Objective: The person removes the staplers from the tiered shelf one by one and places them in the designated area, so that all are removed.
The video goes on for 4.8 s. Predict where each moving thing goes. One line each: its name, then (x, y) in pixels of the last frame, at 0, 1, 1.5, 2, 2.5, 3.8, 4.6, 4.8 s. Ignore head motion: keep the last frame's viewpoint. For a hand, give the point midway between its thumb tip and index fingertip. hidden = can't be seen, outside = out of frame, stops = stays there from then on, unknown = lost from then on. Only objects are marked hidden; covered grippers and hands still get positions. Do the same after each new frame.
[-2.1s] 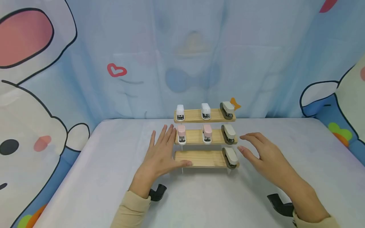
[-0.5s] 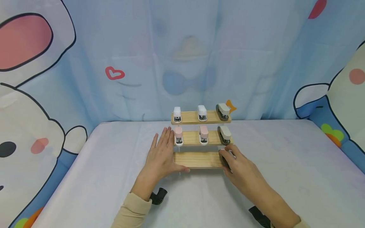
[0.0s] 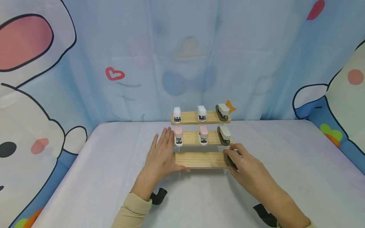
gray mini stapler: (231, 160) (245, 149) (243, 144) stops
right hand: (236, 158) (249, 148) (248, 143) (248, 141) (247, 142) (247, 140) (241, 137) (237, 136)

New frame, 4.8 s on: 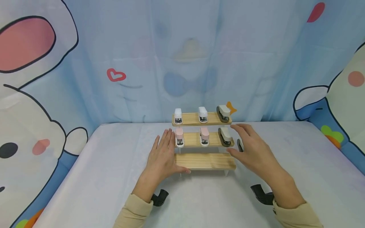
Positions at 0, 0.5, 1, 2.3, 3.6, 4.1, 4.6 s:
gray mini stapler: (225, 136) (225, 136) (225, 137) (228, 137) (257, 132) (258, 137) (259, 141)
right hand: (238, 137) (232, 138) (230, 139) (235, 137) (263, 132) (264, 136) (264, 140)

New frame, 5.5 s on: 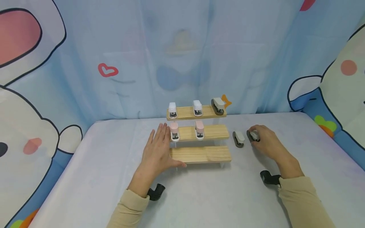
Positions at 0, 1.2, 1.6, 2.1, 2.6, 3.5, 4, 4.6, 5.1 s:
right hand: (259, 136) (259, 125) (249, 124) (238, 127) (224, 129) (202, 130) (205, 130) (208, 129) (212, 129)

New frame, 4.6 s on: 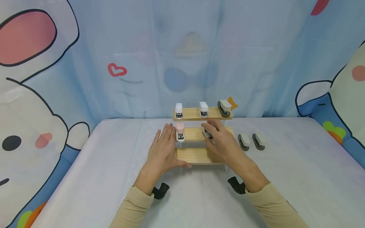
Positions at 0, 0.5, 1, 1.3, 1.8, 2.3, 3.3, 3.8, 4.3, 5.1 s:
pink mini stapler: (207, 132) (212, 131) (221, 131) (225, 132) (234, 130) (245, 128) (266, 128) (272, 129) (277, 132) (275, 138)
right hand: (214, 131) (218, 130) (226, 129) (230, 129) (240, 127) (248, 125) (268, 125) (275, 127) (278, 129) (278, 135)

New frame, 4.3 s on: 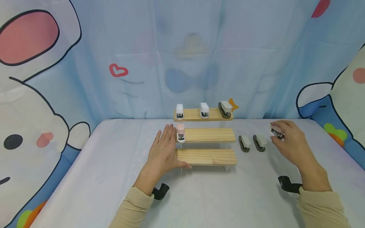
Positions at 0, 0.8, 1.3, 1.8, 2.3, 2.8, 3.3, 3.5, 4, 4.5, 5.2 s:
pink mini stapler: (277, 134) (276, 139) (275, 141) stops
right hand: (279, 130) (279, 137) (279, 139) (281, 141) (281, 140) (280, 134) (272, 128) (266, 127) (248, 126) (228, 129) (202, 133)

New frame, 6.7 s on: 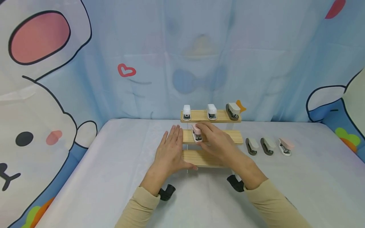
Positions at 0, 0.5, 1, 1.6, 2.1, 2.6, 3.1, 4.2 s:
pink mini stapler: (197, 133) (199, 134) (201, 135) (208, 135) (217, 134) (225, 134) (238, 137) (262, 146)
right hand: (206, 134) (206, 134) (209, 134) (215, 134) (224, 134) (232, 133) (242, 135) (265, 144)

